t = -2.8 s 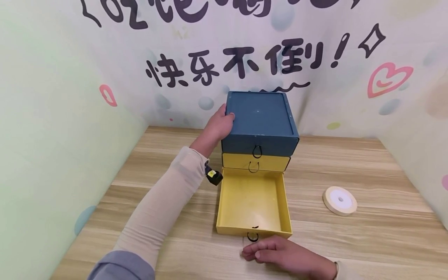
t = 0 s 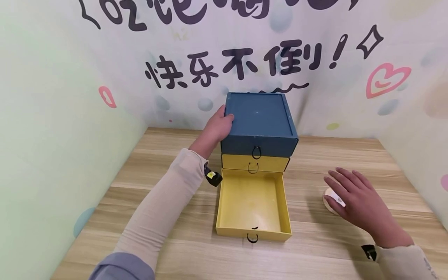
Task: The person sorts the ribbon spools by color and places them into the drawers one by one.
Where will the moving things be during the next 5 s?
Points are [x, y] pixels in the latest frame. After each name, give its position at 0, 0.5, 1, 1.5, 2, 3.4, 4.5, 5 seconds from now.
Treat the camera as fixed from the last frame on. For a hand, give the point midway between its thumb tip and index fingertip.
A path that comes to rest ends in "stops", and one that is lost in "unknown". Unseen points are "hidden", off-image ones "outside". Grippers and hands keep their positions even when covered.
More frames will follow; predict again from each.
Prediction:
cream ribbon spool: [338, 201] [338, 201] [338, 201] [339, 201] [338, 200] [296, 187] [270, 196] [260, 202]
right hand: [325, 188] [326, 194] [324, 197] [325, 197] [325, 198] [285, 188] [261, 199] [252, 204]

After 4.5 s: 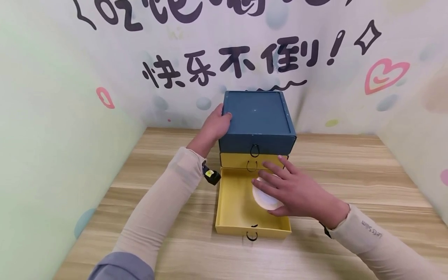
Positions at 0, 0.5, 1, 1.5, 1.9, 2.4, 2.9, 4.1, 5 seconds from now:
cream ribbon spool: [268, 194] [258, 200] [257, 199] [254, 199] [253, 197] [253, 197] [255, 193] stops
right hand: [260, 197] [251, 202] [249, 202] [247, 204] [247, 202] [247, 202] [246, 201] [239, 223] [237, 207]

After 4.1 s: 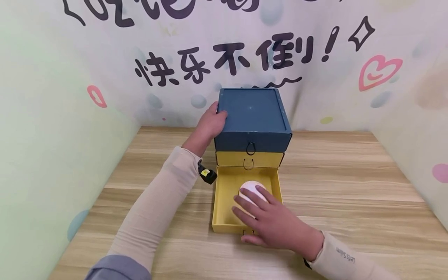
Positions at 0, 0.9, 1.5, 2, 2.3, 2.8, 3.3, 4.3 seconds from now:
yellow drawer with black loop handle: [249, 201] [248, 194] [248, 187] [248, 181] [247, 178] [248, 174] stops
right hand: [236, 222] [234, 205] [235, 194] [236, 183] [235, 176] [239, 170] stops

